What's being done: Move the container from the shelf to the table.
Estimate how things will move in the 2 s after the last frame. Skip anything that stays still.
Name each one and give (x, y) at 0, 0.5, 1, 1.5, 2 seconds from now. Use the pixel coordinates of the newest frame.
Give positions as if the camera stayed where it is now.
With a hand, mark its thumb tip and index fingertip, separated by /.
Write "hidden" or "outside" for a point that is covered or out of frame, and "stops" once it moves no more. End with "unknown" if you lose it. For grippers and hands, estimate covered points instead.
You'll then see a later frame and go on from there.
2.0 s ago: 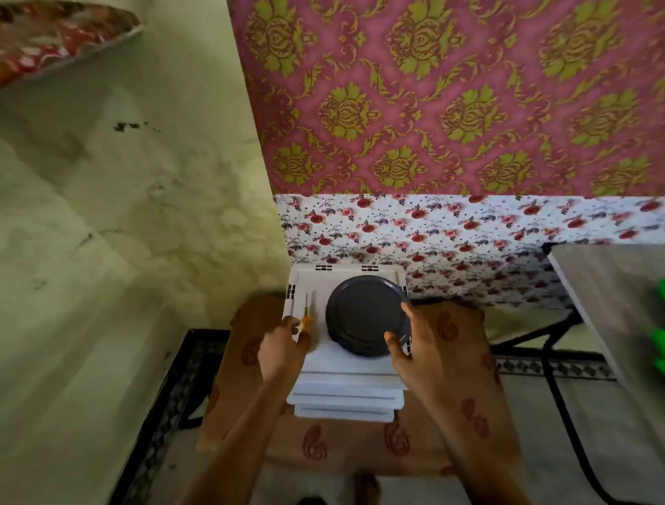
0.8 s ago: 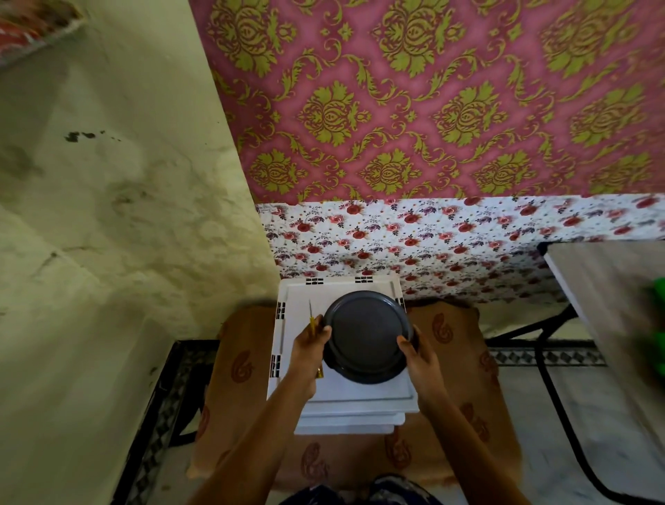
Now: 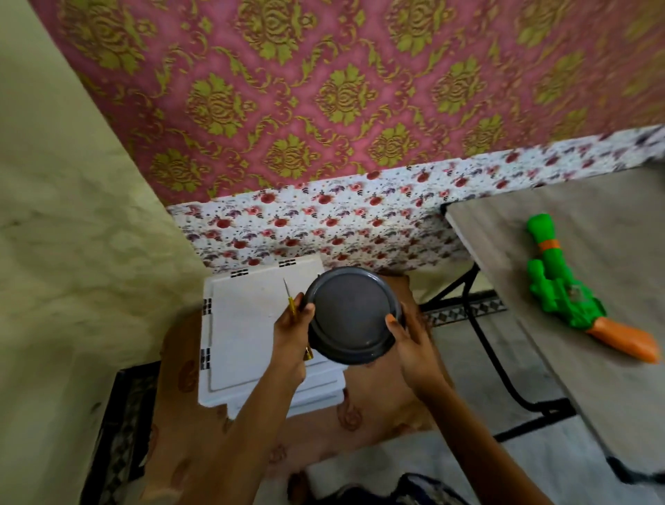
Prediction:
small round black lidded container: (351, 314) (514, 334) (570, 318) (613, 281) outside
yellow-handled screwdriver: (294, 310) (452, 330) (505, 306) (554, 280) (638, 274)
left hand: (314, 304)/(307, 297) (479, 325)/(460, 315) (534, 304)/(512, 295) (580, 274)/(557, 268) (657, 264)/(636, 255)
right hand: (387, 314)/(395, 297) (556, 333)/(547, 316) (614, 322)/(603, 308) (654, 277)/(641, 265) outside

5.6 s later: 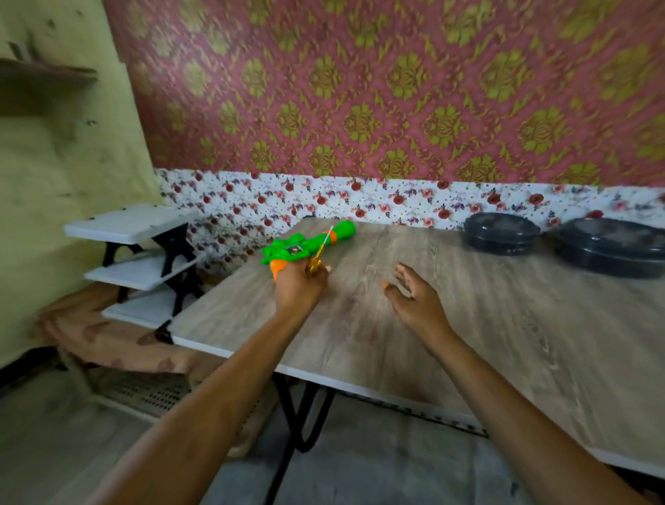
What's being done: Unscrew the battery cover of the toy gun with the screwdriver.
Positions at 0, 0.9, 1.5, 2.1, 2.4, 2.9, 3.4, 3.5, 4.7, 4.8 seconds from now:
yellow-handled screwdriver: (318, 258) (305, 259) (426, 303) (422, 298) (431, 267) (431, 273) (402, 279) (408, 281) (429, 300) (431, 300)
green and orange toy gun: (296, 249) (309, 258) (432, 301) (459, 304) (471, 252) (471, 252) (479, 246) (481, 248) stops
left hand: (326, 266)/(323, 276) (306, 263)/(308, 247) (431, 311)/(433, 287) (443, 313)/(432, 296) (451, 272)/(444, 255) (443, 271)/(439, 255) (401, 282)/(396, 274) (401, 292)/(405, 281) (429, 300)/(418, 270) (431, 300)/(420, 270)
right hand: (382, 280)/(393, 259) (360, 278)/(369, 264) (473, 341)/(483, 320) (437, 331)/(454, 331) (454, 311)/(473, 273) (441, 317)/(442, 282) (451, 303)/(452, 277) stops

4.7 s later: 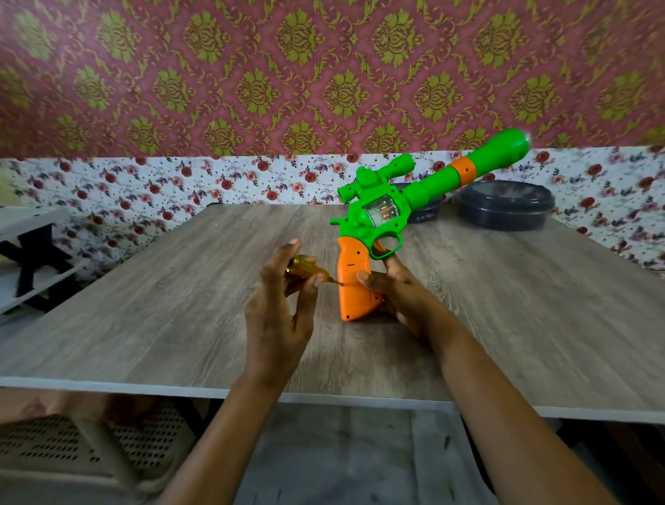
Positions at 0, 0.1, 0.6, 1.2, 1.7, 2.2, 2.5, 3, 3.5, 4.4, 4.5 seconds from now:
yellow-handled screwdriver: (313, 272) (314, 272) (331, 278) (328, 258) (318, 262) (318, 259) (321, 263) (326, 270) (328, 272) (332, 268) (328, 272)
left hand: (315, 273)/(294, 237) (316, 272)/(296, 238) (318, 279)/(322, 247) (341, 254)/(318, 245) (300, 246)/(295, 207) (334, 254)/(319, 228) (335, 273)/(346, 236) (324, 262)/(309, 235) (337, 268)/(315, 258) (337, 268)/(319, 251) (338, 270)/(309, 258)
right hand: (352, 277)/(357, 245) (353, 277)/(358, 245) (355, 274)/(358, 246) (356, 274)/(359, 246) (354, 274)/(358, 248) (353, 274)/(359, 246) (355, 275)/(359, 247) (357, 272)/(362, 244) stops

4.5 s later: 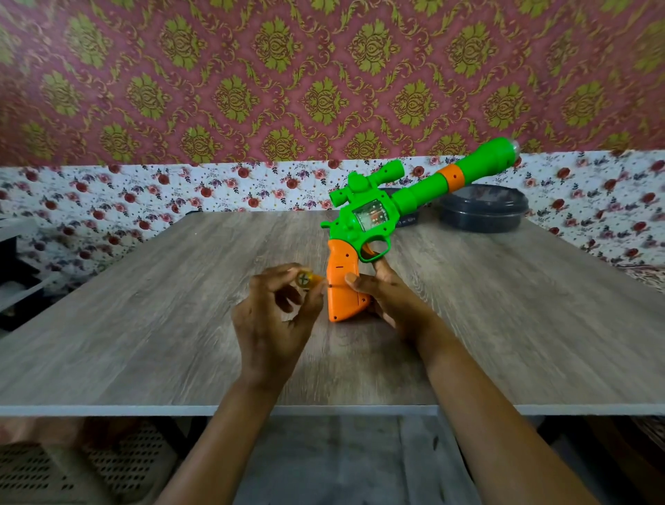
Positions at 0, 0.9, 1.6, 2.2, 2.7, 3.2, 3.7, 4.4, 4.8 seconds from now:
left hand: (320, 277)/(291, 267) (300, 267)/(295, 250) (306, 274)/(287, 251) (307, 272)/(279, 260) (303, 268)/(284, 256) (297, 269)/(293, 239) (300, 268)/(284, 245) (302, 267)/(279, 248) (300, 269)/(285, 244)

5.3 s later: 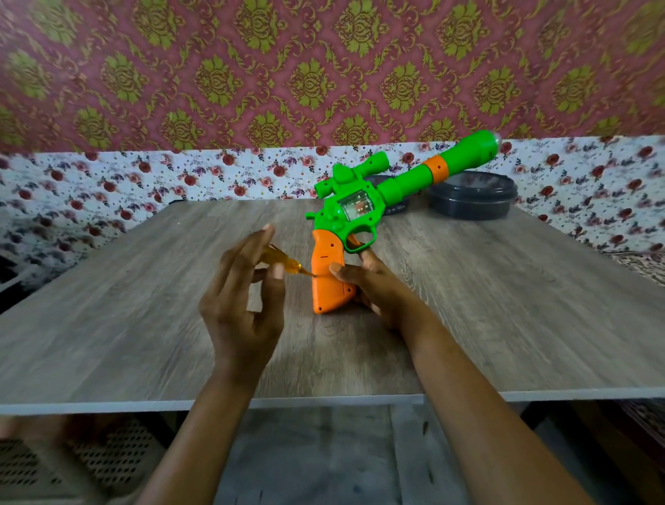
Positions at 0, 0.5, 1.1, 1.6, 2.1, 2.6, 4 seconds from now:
left hand: (270, 256)/(265, 223) (289, 261)/(259, 252) (286, 261)/(264, 238) (271, 261)/(266, 221) (289, 261)/(260, 247) (278, 261)/(264, 226) (282, 259)/(269, 233)

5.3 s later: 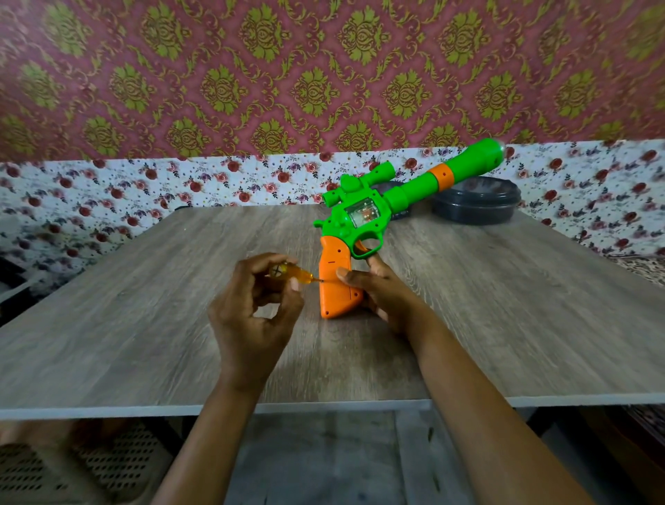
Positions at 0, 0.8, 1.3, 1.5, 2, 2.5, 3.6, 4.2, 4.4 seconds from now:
yellow-handled screwdriver: (297, 274) (294, 266) (290, 276) (294, 274) (276, 269) (237, 270) (271, 276) (254, 256) (260, 235)
green and orange toy gun: (363, 212) (362, 214) (363, 213) (362, 214) (361, 213) (349, 199) (252, 194) (326, 186) (323, 193)
left hand: (295, 273)/(284, 255) (284, 265)/(272, 235) (297, 270)/(269, 254) (289, 269)/(287, 241) (279, 265)/(251, 258) (236, 228)/(241, 239) (287, 257)/(292, 250) (269, 261)/(271, 252) (262, 246)/(270, 243)
right hand: (336, 271)/(342, 243) (335, 271)/(341, 244) (335, 273)/(338, 243) (335, 272)/(340, 244) (336, 274)/(340, 245) (320, 264)/(326, 235) (290, 239)/(284, 196) (311, 245)/(319, 219) (305, 246)/(311, 229)

